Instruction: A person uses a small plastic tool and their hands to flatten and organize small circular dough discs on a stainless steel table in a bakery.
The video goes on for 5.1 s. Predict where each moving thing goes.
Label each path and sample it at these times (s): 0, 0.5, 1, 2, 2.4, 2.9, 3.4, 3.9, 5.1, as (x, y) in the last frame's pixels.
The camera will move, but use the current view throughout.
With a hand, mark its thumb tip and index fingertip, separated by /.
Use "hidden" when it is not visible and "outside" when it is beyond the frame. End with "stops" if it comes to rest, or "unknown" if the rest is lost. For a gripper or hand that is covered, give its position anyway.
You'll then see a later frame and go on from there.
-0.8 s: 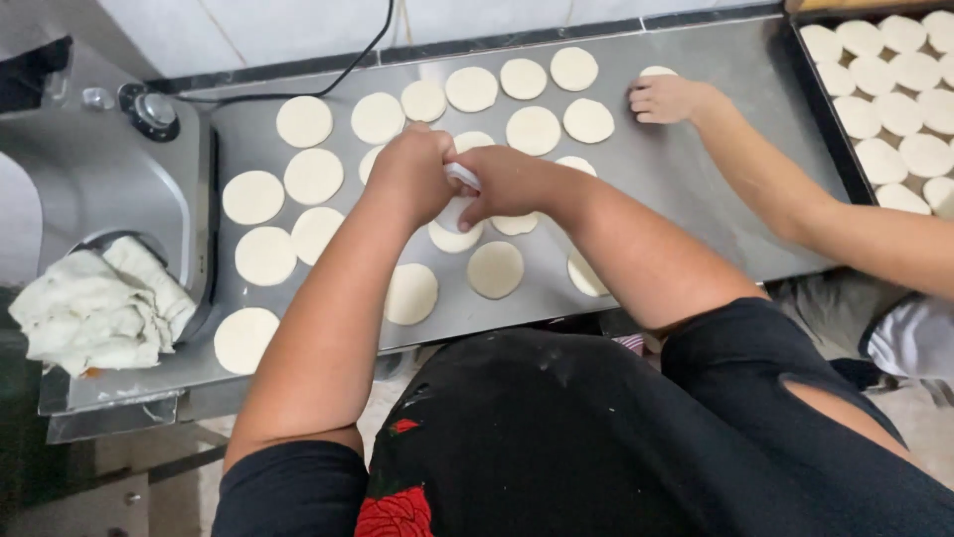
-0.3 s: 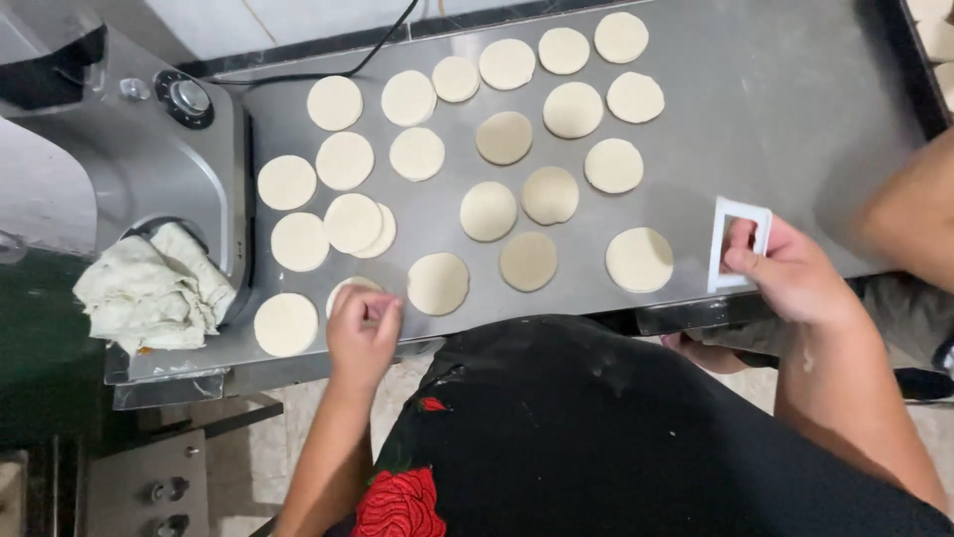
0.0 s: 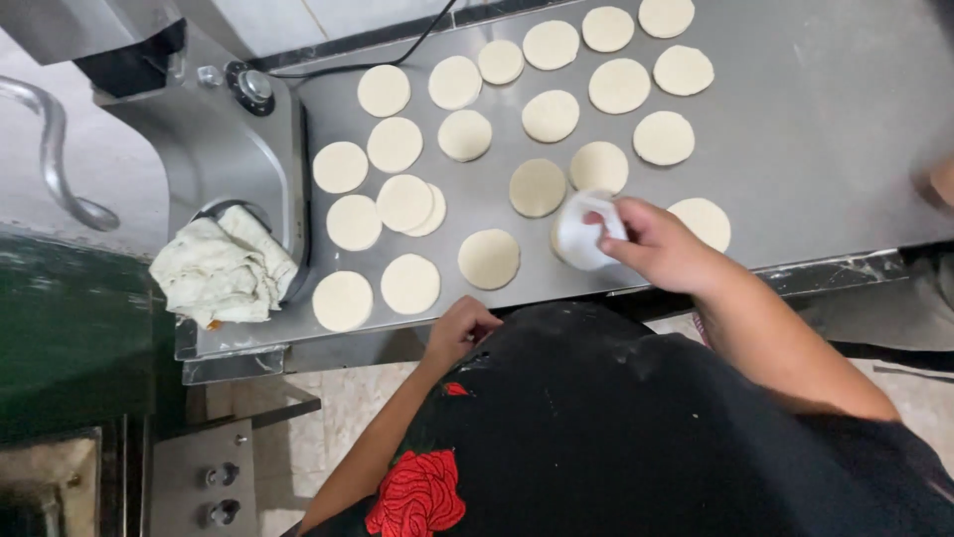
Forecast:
white plastic dough press: (590, 230) (490, 177) (708, 340) (852, 238) (774, 309) (656, 337) (733, 349) (766, 228) (703, 224)
small round dough disc: (501, 61) (501, 61) (510, 56) (710, 159) (482, 224) (406, 312) (589, 250) (701, 218) (701, 218)
left hand: (497, 331)/(500, 322) (405, 361)/(399, 356) (511, 66)/(510, 45) (721, 165)/(722, 154) (492, 225)/(499, 218) (416, 315)/(424, 305) (595, 255)/(604, 230) (704, 193)/(724, 160) (700, 178)/(694, 199)
right hand: (602, 245)/(596, 220) (497, 189)/(498, 177) (732, 339)/(725, 318) (855, 235)/(840, 243) (777, 316)/(779, 321) (671, 325)/(656, 315) (746, 337)/(744, 321) (745, 257)/(785, 242) (701, 259)/(714, 242)

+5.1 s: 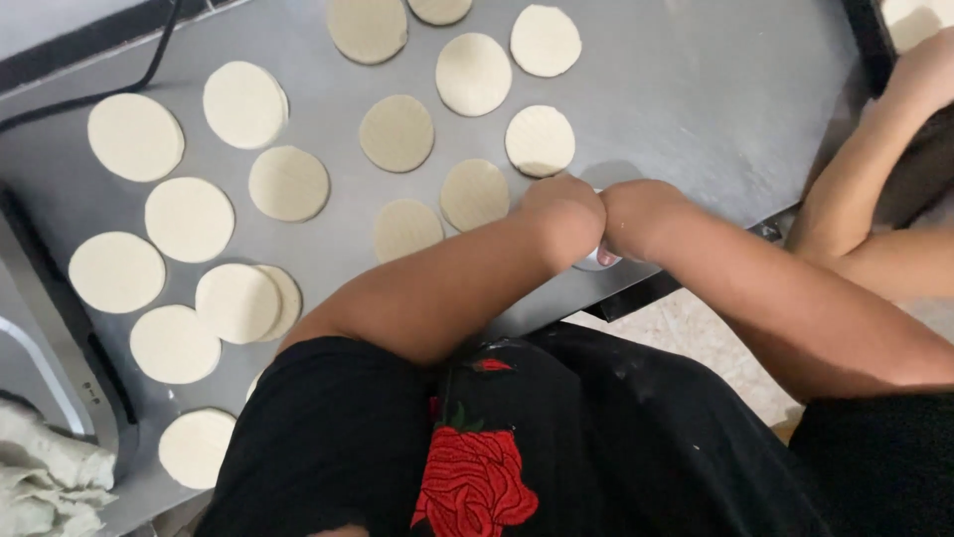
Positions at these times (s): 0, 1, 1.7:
white plastic dough press: (596, 246) (657, 187) (312, 297)
left hand: (586, 215)/(583, 228) (620, 229)/(604, 187) (294, 305)/(284, 314)
right hand: (599, 274)/(608, 248) (673, 218)/(702, 169) (571, 371)/(579, 373)

